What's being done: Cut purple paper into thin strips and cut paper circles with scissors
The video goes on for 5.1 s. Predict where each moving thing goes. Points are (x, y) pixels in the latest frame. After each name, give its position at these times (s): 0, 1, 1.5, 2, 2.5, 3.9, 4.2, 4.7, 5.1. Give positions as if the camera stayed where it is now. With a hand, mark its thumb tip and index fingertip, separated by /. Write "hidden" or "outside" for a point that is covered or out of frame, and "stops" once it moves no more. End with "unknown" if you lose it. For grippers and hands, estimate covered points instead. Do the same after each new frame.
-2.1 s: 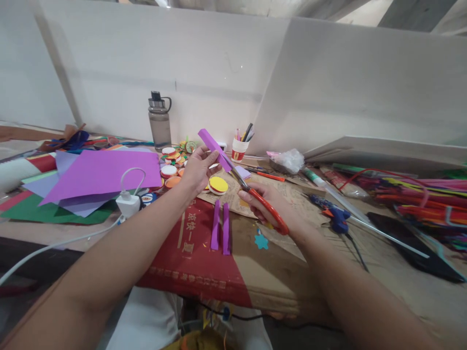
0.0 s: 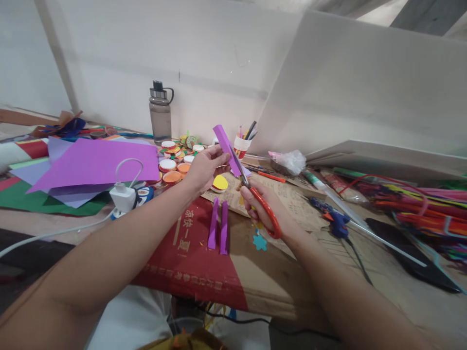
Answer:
purple paper strip: (228, 151) (226, 152) (231, 156) (230, 155) (228, 154) (233, 157) (232, 157) (231, 160) (235, 166)

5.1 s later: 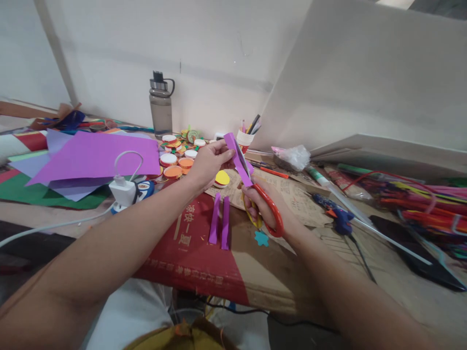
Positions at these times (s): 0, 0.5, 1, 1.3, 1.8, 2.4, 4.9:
purple paper strip: (238, 159) (238, 159) (238, 160) (237, 162) (241, 166) (241, 167) (241, 171)

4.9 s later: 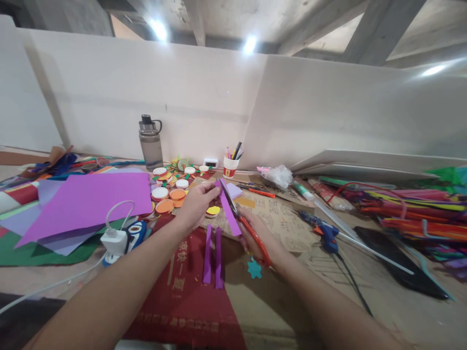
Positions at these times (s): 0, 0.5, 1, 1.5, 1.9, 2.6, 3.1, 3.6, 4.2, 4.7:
red and yellow scissors: (242, 220) (251, 215) (258, 211) (263, 208) (267, 211) (292, 221) stops
purple paper strip: (228, 209) (229, 207) (226, 208) (224, 209) (226, 208) (226, 204) (247, 203) (238, 216) (239, 216) (227, 202)
purple paper strip: hidden hidden hidden (230, 212) hidden hidden (225, 199) stops
left hand: (228, 187)/(226, 191) (227, 188)/(226, 190) (228, 188)/(224, 186) (219, 188)/(216, 189) (217, 187)/(219, 189) (214, 183)/(219, 184) (241, 205)/(240, 202) (243, 216)/(242, 217) (247, 216)/(239, 220) (232, 200)/(228, 202)

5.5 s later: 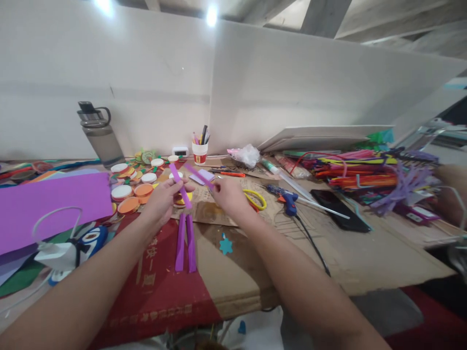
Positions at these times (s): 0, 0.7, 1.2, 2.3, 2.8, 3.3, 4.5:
red and yellow scissors: (251, 199) (251, 199) (235, 195) (202, 207) (200, 211) (198, 215) (198, 214)
purple paper strip: (180, 187) (177, 185) (170, 178) (152, 168) (154, 172) stops
purple paper strip: (199, 176) (188, 185) (183, 185) (168, 176) stops
left hand: (184, 181)/(186, 181) (195, 183)/(187, 191) (184, 178)/(178, 183) (168, 168)/(164, 174) (169, 166)/(165, 174) (170, 167)/(166, 175) (170, 168)/(168, 176)
right hand: (217, 188)/(214, 189) (198, 197)/(198, 200) (240, 200)/(244, 193) (197, 209)/(197, 197) unknown

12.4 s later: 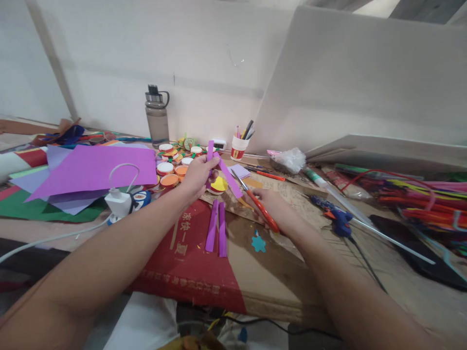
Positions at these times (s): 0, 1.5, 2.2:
red and yellow scissors: (255, 200) (253, 219) (253, 219)
purple paper strip: (210, 153) (237, 175) (235, 171)
left hand: (220, 157)/(218, 162) (238, 170)/(248, 170) (241, 170)/(246, 171)
right hand: (239, 195)/(245, 203) (239, 188)/(242, 194) (238, 191)/(240, 198)

